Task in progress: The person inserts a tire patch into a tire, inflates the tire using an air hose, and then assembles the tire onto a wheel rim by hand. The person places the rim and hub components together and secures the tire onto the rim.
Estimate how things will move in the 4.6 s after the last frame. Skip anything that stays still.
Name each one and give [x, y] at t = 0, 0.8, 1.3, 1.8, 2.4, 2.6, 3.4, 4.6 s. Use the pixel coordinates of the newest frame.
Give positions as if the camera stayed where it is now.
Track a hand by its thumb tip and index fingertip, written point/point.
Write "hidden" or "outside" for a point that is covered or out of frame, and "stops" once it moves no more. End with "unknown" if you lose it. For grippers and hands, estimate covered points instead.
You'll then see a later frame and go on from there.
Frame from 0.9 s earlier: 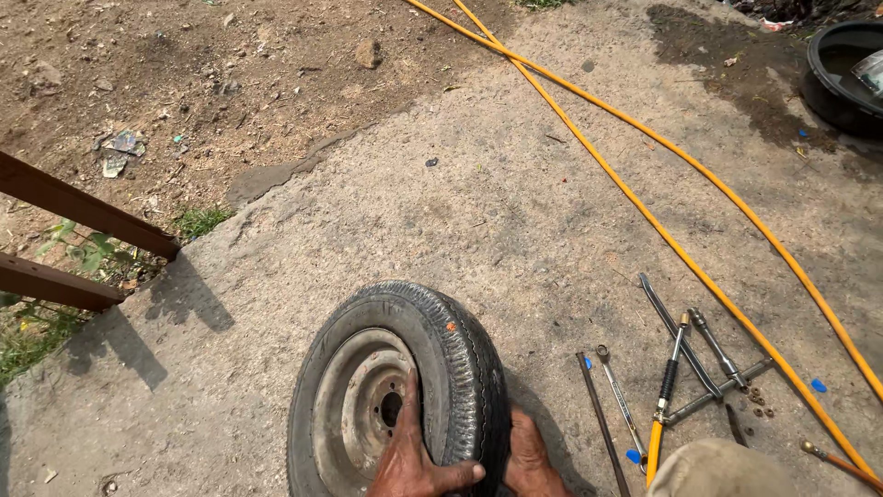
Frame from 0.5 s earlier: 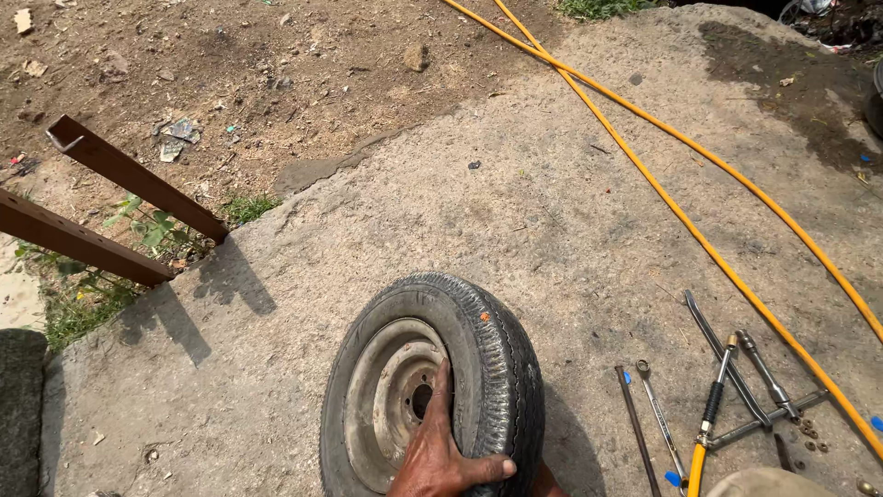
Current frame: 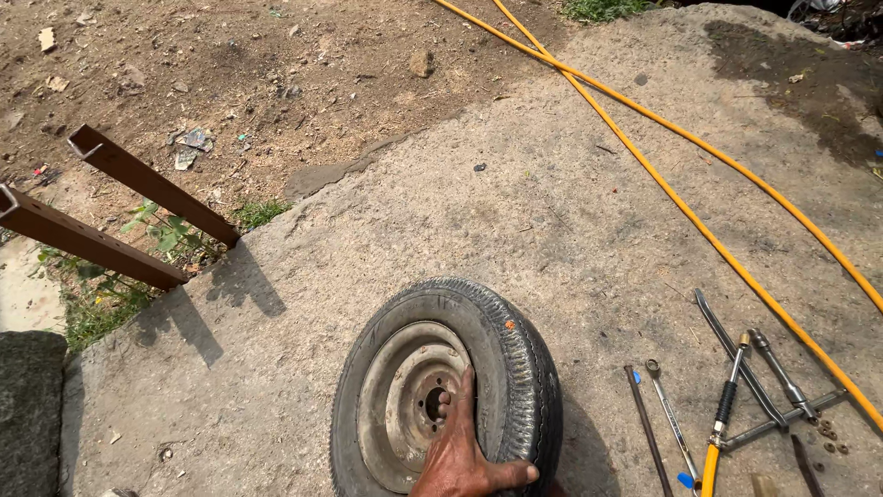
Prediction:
black tire on a worn white steel rim: [444, 403] [489, 432] [491, 449] [468, 451] [460, 447] [469, 450] [444, 443] [488, 442]
left hand: [533, 466]/[463, 374] [356, 436]/[380, 446] [437, 458]/[434, 428] [465, 473]/[476, 425] outside/[468, 460] [468, 488]/[472, 467] [466, 488]/[442, 469] [495, 473]/[494, 476]
right hand: [516, 353]/[474, 367] [432, 466]/[458, 402] [480, 465]/[471, 437] [464, 477]/[472, 454] [502, 473]/[498, 472] outside/[597, 465] [757, 492]/[773, 486] [607, 469]/[597, 461]

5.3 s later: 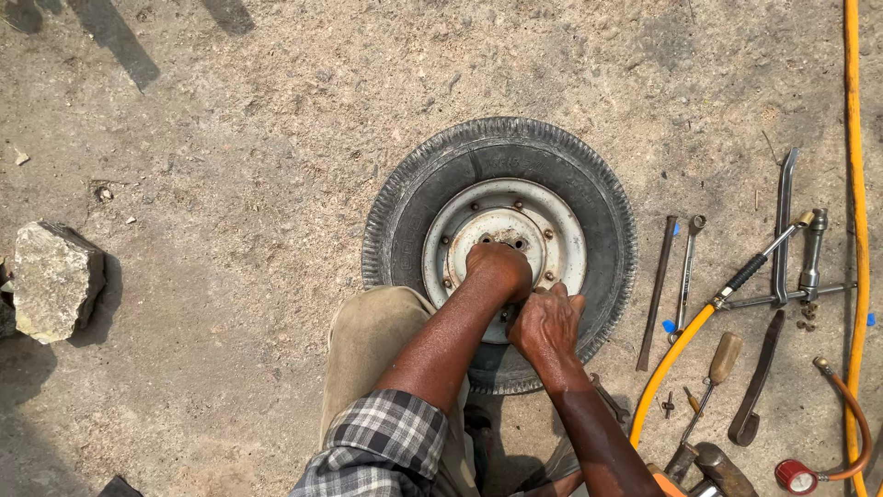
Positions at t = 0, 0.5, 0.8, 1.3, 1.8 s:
black tire on a worn white steel rim: [501, 254] [476, 257] [459, 253] [462, 238] [460, 243]
left hand: [507, 292]/[504, 286] [491, 290]/[489, 285] [483, 277]/[478, 276] unknown
right hand: [526, 312]/[527, 315] [511, 305]/[516, 309] [496, 321]/[506, 313] [492, 290]/[499, 293] [483, 292]/[491, 301]

